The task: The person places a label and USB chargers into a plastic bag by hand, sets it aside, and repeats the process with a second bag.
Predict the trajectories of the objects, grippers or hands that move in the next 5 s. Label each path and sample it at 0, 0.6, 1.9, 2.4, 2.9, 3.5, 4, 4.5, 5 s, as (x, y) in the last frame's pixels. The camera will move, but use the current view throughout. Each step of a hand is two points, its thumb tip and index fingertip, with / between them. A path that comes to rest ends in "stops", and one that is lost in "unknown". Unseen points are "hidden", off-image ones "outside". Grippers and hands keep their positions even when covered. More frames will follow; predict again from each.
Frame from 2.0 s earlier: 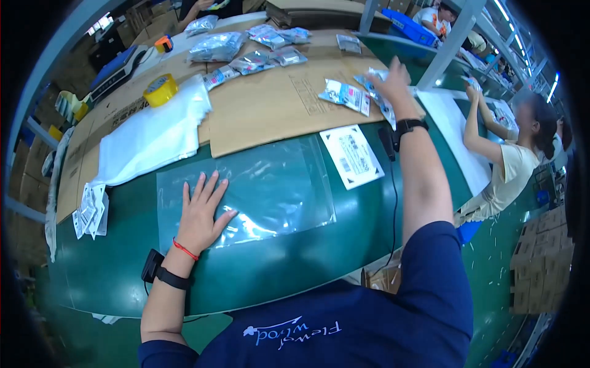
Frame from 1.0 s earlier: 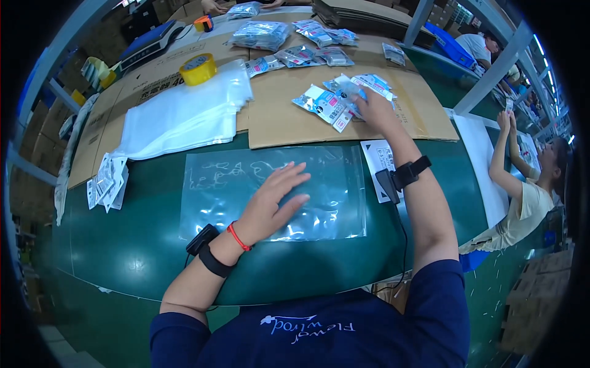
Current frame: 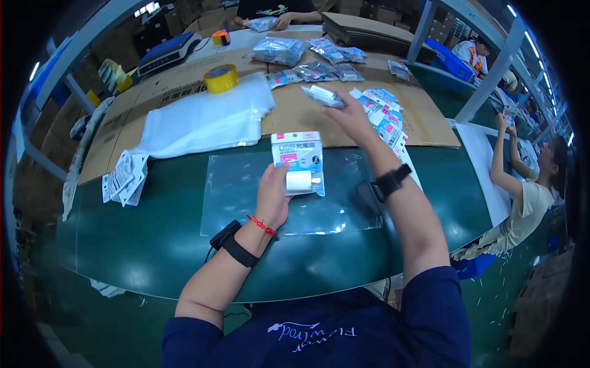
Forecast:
clear plastic bag: (290, 194) (290, 194) (290, 194) (290, 194) (290, 194) (290, 194) (291, 197) (293, 199) (300, 208)
bunch of USB charger packets: (299, 164) (320, 156) (306, 186) (310, 182) (315, 185) (393, 181) (389, 203) (375, 222) (330, 210)
left hand: (288, 162)/(294, 157) (310, 169)/(311, 155) (292, 165)/(297, 151) (293, 155)/(309, 146) (309, 168)/(311, 147) (359, 187)/(350, 181) (351, 186)/(345, 186) (352, 198)/(350, 193) (382, 245)/(383, 233)
right hand: (325, 113)/(321, 95) (348, 146)/(343, 120) (359, 132)/(374, 114) (327, 207)/(303, 188) (332, 191)/(330, 160) (394, 171)/(394, 164) (386, 192)/(384, 180) (366, 210)/(357, 201) (356, 222)/(340, 197)

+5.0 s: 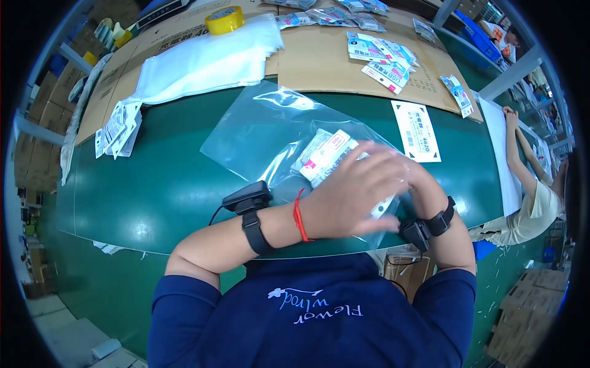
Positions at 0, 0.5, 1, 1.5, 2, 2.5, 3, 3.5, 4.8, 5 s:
clear plastic bag: (300, 158) (306, 156) (305, 169) (303, 172) (292, 166) (305, 162) (321, 155) (314, 156) stops
bunch of USB charger packets: (334, 164) (323, 158) (283, 161) (245, 133) stops
bunch of USB charger packets: (382, 59) (382, 59) (382, 59) (382, 59) (382, 59) (382, 59) (382, 59) (365, 44) (298, 101) (314, 99)
left hand: (388, 211)/(392, 198) (385, 245)/(382, 241) (383, 265)/(386, 260) (353, 250)/(375, 216) (346, 177)/(359, 159) (328, 158)/(325, 117) (318, 158)/(303, 120) (327, 153)/(311, 101) (293, 100)/(297, 96) (299, 100)/(303, 90)
right hand: (361, 180)/(346, 150) (330, 144)/(325, 133) (310, 162)/(318, 135) (304, 157)/(307, 132) (329, 168)/(303, 165) (305, 149)/(287, 144) (406, 100)/(397, 89) (378, 62)/(374, 43) (363, 114)/(350, 89) (376, 92)/(374, 68)

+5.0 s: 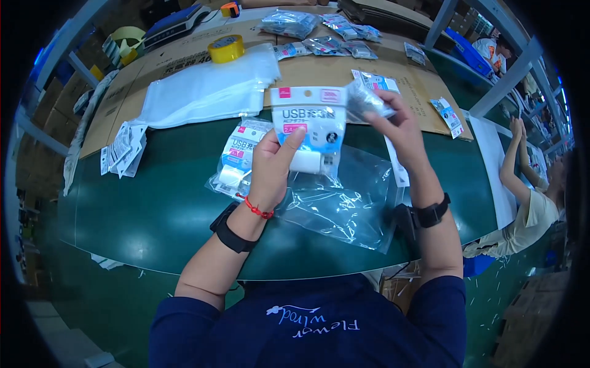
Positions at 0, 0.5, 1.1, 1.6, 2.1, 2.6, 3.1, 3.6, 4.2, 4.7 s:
clear plastic bag: (309, 186) (309, 186) (309, 186) (318, 184) (324, 186) (309, 189) (311, 191) (305, 198) (307, 203) (304, 210)
bunch of USB charger packets: (309, 131) (356, 159) (364, 182) (430, 184) (403, 223) (345, 200) (295, 178) (294, 181) (272, 169) (262, 164)
left hand: (295, 132)/(300, 122) (338, 168)/(336, 148) (347, 179)/(344, 160) (380, 205)/(372, 200) (378, 207)/(377, 204) (380, 232)/(383, 227) (392, 260)/(396, 248) (386, 268)/(389, 257) (384, 288)/(382, 281) (246, 142)/(242, 134)
right hand: (367, 122)/(365, 98) (379, 152)/(381, 121) (381, 170)/(377, 151) (447, 173)/(440, 162) (395, 203)/(385, 187) (352, 190)/(339, 180) (308, 156)/(299, 152) (319, 172)/(312, 177) (299, 168)/(292, 167) (288, 168)/(276, 169)

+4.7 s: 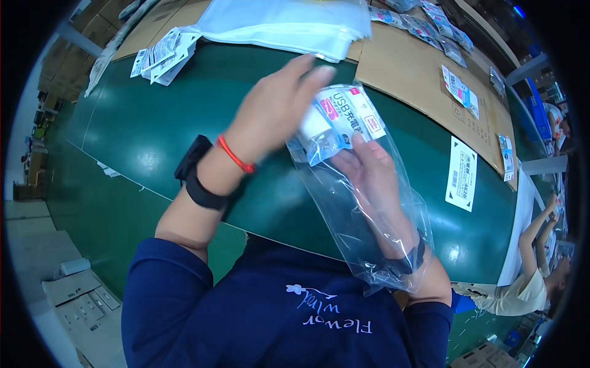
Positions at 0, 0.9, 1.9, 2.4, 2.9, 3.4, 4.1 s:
clear plastic bag: (361, 189) (376, 177) (363, 157) (369, 156) stops
bunch of USB charger packets: (339, 121) (343, 120) (302, 82) (307, 88) stops
bunch of USB charger packets: (506, 156) (506, 156) (506, 156) (496, 141) (508, 132) (415, 119) (411, 138)
left hand: (334, 90)/(326, 79) (347, 106)/(329, 80) (350, 132)/(354, 76) (387, 237)/(417, 204) (404, 215)/(426, 183) (383, 81)/(413, 96) (405, 138)/(408, 124)
right hand: (360, 135)/(343, 130) (362, 122)/(353, 119) (471, 194)/(464, 182) (483, 141)/(499, 138) (508, 141)/(509, 135) (444, 153)/(432, 130) (416, 162)/(434, 120)

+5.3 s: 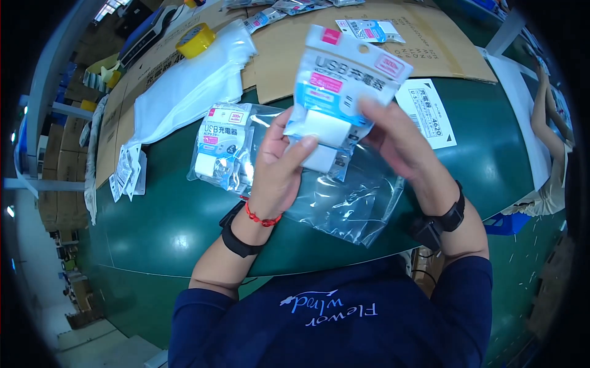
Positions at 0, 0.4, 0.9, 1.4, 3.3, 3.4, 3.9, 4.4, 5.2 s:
bunch of USB charger packets: (341, 99) (368, 130) (319, 146) (330, 151) (407, 145) (460, 129) (445, 182) (406, 217) (364, 194)
USB charger packet: (371, 31) (371, 31) (371, 31) (371, 31) (405, 157) (459, 138) (446, 195) (407, 225) hidden
left hand: (310, 136)/(302, 104) (290, 127)/(297, 104) (295, 128)/(297, 105) (323, 136)/(309, 107) (326, 155)/(297, 108) (357, 187)/(351, 168) (364, 193)/(357, 188) (367, 195)/(368, 192) (365, 264)/(365, 236)
right hand: (366, 96)/(353, 82) (364, 121)/(360, 90) (339, 167)/(308, 157) (415, 29)/(389, 8) (422, 142)/(409, 114) (480, 124)/(467, 101) (461, 169)/(451, 148) (405, 203)/(396, 168) (372, 173)/(360, 148)

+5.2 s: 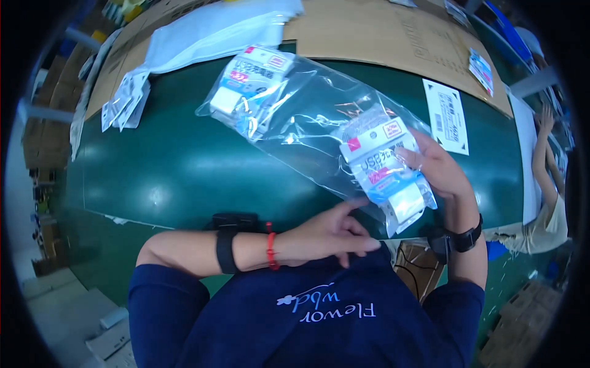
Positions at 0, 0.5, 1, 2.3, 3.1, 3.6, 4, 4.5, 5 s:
clear plastic bag: (315, 129) (322, 129) (323, 138) (329, 146) stops
bunch of USB charger packets: (385, 168) (345, 138) (319, 137) (316, 127) stops
USB charger packet: (480, 71) (480, 71) (480, 71) (446, 50) (197, 116) (216, 87) (244, 77) (274, 84) (275, 79)
USB charger packet: outside outside outside outside outside outside (391, 32) (395, 42) (392, 21)
pile of USB charger packets: hidden hidden hidden outside outside outside (446, 34) (443, 38) (443, 38)
left hand: (372, 240)/(371, 214) (405, 230)/(410, 236) (400, 246)/(400, 257) (289, 101)/(292, 84) (229, 95)/(205, 68) (249, 97)/(225, 64) (252, 91)/(260, 75) (268, 86)/(290, 76) (248, 79)/(280, 66)
right hand: (395, 151)/(384, 128) (357, 126)/(352, 111) (348, 143)/(343, 145) (430, 59)/(431, 55) outside (364, 18)/(358, 2) (410, 54)/(404, 32) (410, 55)/(411, 53) (379, 29)/(403, 18)

